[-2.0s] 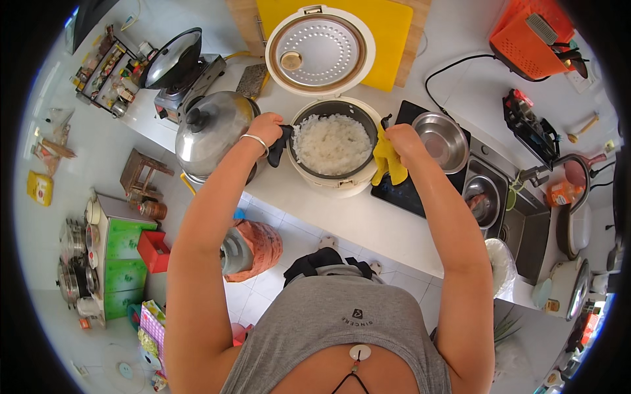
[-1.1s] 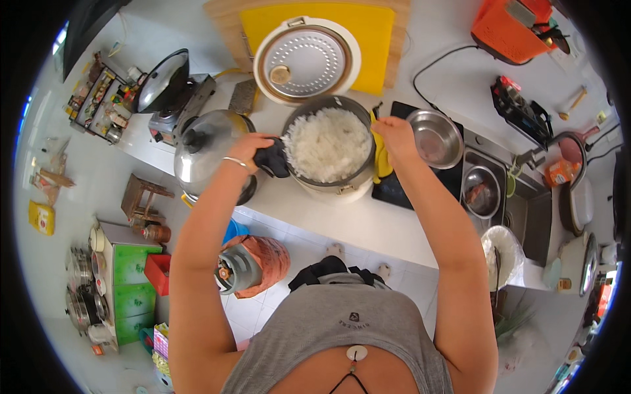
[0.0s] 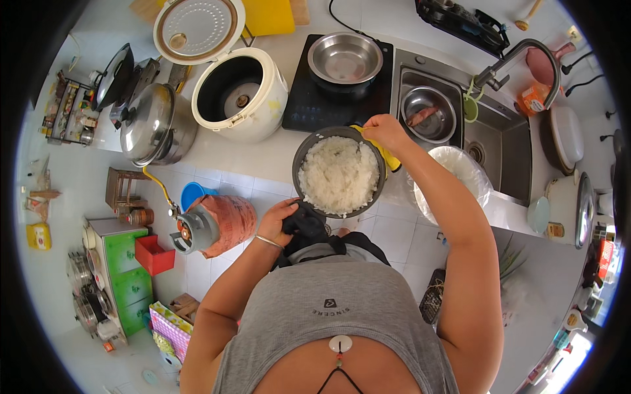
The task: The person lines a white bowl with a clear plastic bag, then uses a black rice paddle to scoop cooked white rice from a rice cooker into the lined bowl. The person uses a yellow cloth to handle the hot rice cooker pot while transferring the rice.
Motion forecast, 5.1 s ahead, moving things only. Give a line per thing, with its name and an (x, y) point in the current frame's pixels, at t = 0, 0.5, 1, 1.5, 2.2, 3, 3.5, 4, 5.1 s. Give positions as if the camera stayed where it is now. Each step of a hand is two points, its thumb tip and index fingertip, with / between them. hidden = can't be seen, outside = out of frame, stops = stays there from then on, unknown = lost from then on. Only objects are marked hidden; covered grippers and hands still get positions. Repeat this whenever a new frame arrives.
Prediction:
dark rice cooker inner pot: (339, 172) (338, 172) (338, 172) (338, 172) (354, 176) (361, 176) (362, 172) (365, 176) (409, 157)
yellow and gray oven mitt: (385, 152) (428, 98) (365, 101) (374, 97) stops
dark gray and blue oven mitt: (305, 224) (247, 196) (290, 155) (293, 152) (311, 190) (325, 200) (327, 193) (328, 188) (360, 146)
black rice paddle: hidden (457, 199) (457, 199) (457, 199) (462, 182) (390, 164) (398, 163) (393, 181) (460, 188)
left hand: (295, 206)/(303, 199) (242, 190)/(247, 184) (286, 150)/(298, 139) (299, 152)/(299, 143) (313, 173)/(315, 168) (326, 179)/(322, 177) (331, 170)/(322, 167) (342, 161)/(331, 155) (384, 120)/(366, 114)
right hand: (365, 135)/(367, 135) (428, 74)/(425, 71) (378, 106)/(373, 96) (498, 184)/(496, 183) (470, 223)/(473, 213) (394, 188)/(401, 178) (403, 176)/(406, 182) (395, 186)/(394, 193) (471, 215)/(463, 218)

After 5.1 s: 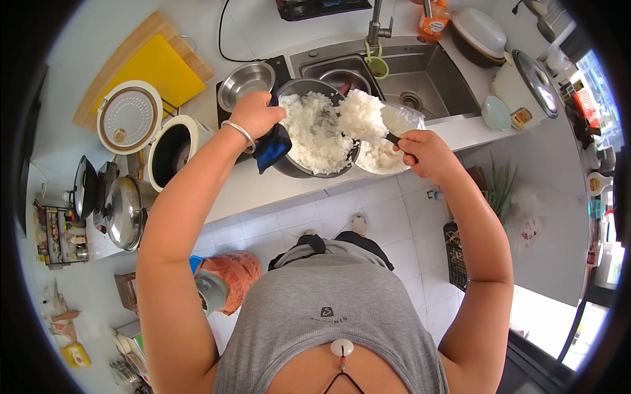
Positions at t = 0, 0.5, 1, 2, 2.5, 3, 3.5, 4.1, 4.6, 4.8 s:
dark rice cooker inner pot: (312, 129) (313, 129) (300, 141) (299, 167) (303, 172) (296, 174) (284, 173) (286, 172) (292, 168) (296, 166)
dark gray and blue oven mitt: (272, 144) (272, 145) (262, 161) (273, 196) (272, 196) (265, 189) (254, 180) (253, 190) (261, 191) (264, 190)
black rice paddle: (380, 129) (387, 137) (404, 138) (320, 143) (329, 167) (320, 190) (302, 196) (294, 181) (312, 175) (316, 173)
left hand: (279, 114)/(264, 118) (279, 113)/(265, 117) (267, 132)/(251, 134) (267, 173)/(260, 174) (265, 177)/(262, 178) (261, 167)/(255, 169) (254, 158)/(245, 159) (250, 167)/(242, 169) (255, 168)/(247, 174) (259, 167)/(251, 172)
right hand: (402, 144)/(397, 152) (406, 172)/(404, 153) (420, 168)/(421, 160) (348, 166)/(346, 163) (348, 174)/(349, 174) (335, 191)/(336, 192) (314, 193)/(316, 199) (313, 186)/(312, 195) (328, 177)/(327, 187) (333, 174)/(332, 184)

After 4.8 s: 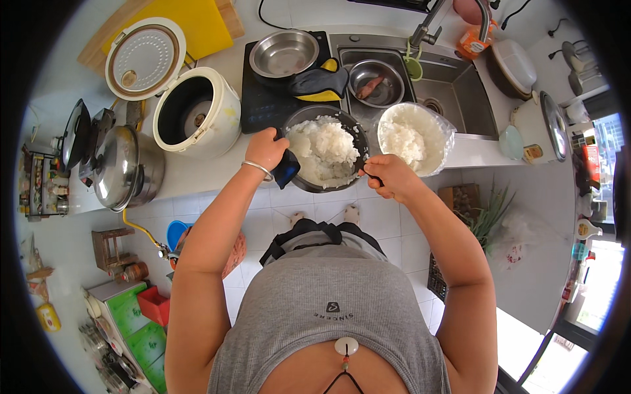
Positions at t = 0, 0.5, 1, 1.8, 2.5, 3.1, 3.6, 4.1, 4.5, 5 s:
dark rice cooker inner pot: (324, 149) (329, 148) (329, 149) (328, 152) (328, 152) (323, 156) (325, 155) (329, 152) (328, 153) (337, 150)
black rice paddle: (353, 162) (388, 147) (429, 138) (438, 142) (351, 127) (314, 127) (327, 127) (354, 141) (326, 151) (336, 152)
left hand: (284, 141)/(274, 145) (291, 135)/(280, 140) (290, 139)/(278, 143) (286, 144)/(281, 144) (292, 150)/(285, 149) (286, 155)/(279, 155) (289, 154)/(278, 157) (294, 147)/(285, 146) (292, 151)/(283, 149) (302, 144)/(289, 140)
right hand: (367, 166)/(364, 175) (407, 160)/(401, 167) (436, 171)/(439, 153) (448, 178)/(447, 168) (361, 165)/(362, 142) (339, 147)/(335, 137) (349, 144)/(347, 141) (365, 148)/(367, 154) (338, 157)/(337, 164) (349, 160)/(341, 165)

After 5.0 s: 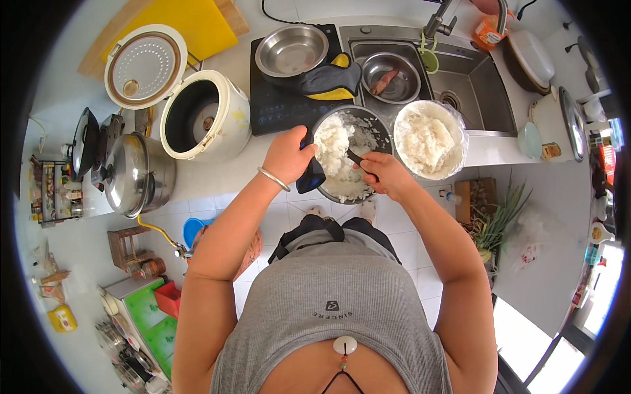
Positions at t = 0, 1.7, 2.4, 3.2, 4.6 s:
dark gray and blue oven mitt: (310, 172) (295, 166) (297, 169) (316, 175) (312, 173)
black rice paddle: (350, 155) (417, 148) (449, 142) (373, 132) (347, 156)
left hand: (314, 148)/(300, 144) (287, 134)/(295, 145) (294, 145)/(294, 153) (312, 150)/(306, 153) (308, 144)/(313, 149)
right hand: (364, 163)/(356, 168) (437, 171)/(427, 173) (458, 185)/(462, 164) (395, 147)/(392, 143) (361, 161)/(361, 167)

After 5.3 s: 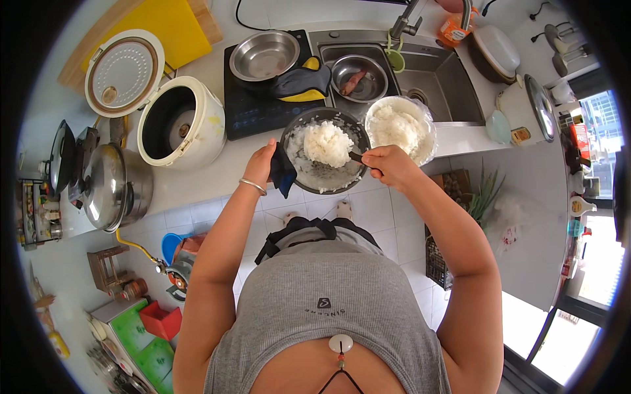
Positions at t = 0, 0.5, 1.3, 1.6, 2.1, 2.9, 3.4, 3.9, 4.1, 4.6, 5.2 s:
dark gray and blue oven mitt: (282, 170) (282, 172) (282, 173) (282, 174) (281, 177) (280, 181) (280, 179) (289, 178) (291, 177) stops
black rice paddle: (347, 153) (346, 153) (344, 156) (346, 152) (418, 138) (422, 125) (427, 127) (347, 123) (318, 134) (301, 144) (352, 134)
left hand: (273, 138)/(283, 151) (274, 138)/(283, 150) (274, 143)/(281, 155) (275, 145)/(282, 156) (277, 145)/(282, 156) (276, 150)/(280, 159) (280, 155)/(277, 160) (290, 158)/(281, 157) stops
right hand: (365, 160)/(361, 164) (365, 160)/(361, 163) (362, 165)/(358, 167) (366, 163)/(361, 166) (432, 153)/(427, 153) (431, 164)/(432, 144) (437, 164)/(435, 153) (361, 149)/(360, 144) (339, 155)/(338, 150) (330, 158)/(329, 153) (369, 133)/(370, 134)

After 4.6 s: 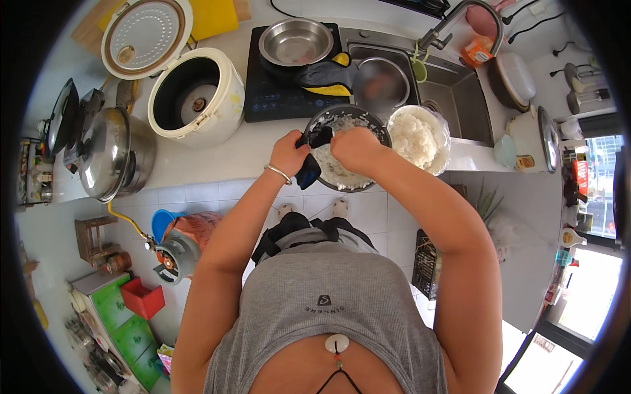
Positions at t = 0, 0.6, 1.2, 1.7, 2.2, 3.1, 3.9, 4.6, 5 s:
dark gray and blue oven mitt: (308, 168) (308, 170) (306, 171) (301, 168) (292, 164) (285, 169) (286, 176) (295, 171) (306, 163)
black rice paddle: (321, 137) (372, 135) (347, 156) (336, 147) (362, 146) (426, 141) (415, 130) (442, 143) (381, 140)
left hand: (308, 146)/(301, 144) (307, 146)/(298, 147) (307, 146)/(305, 146) (300, 141)/(303, 144) (278, 131)/(289, 142) (279, 137)/(288, 148) (284, 145)/(293, 151) (294, 143)/(290, 147) (305, 139)/(296, 144)
right hand: (349, 155)/(348, 151) (389, 137)/(389, 138) (367, 160)/(362, 162) (358, 155)/(349, 153) (385, 162)/(376, 157) (431, 180)/(433, 159) (429, 166)/(425, 146) (457, 175)/(451, 168) (391, 160)/(393, 155)

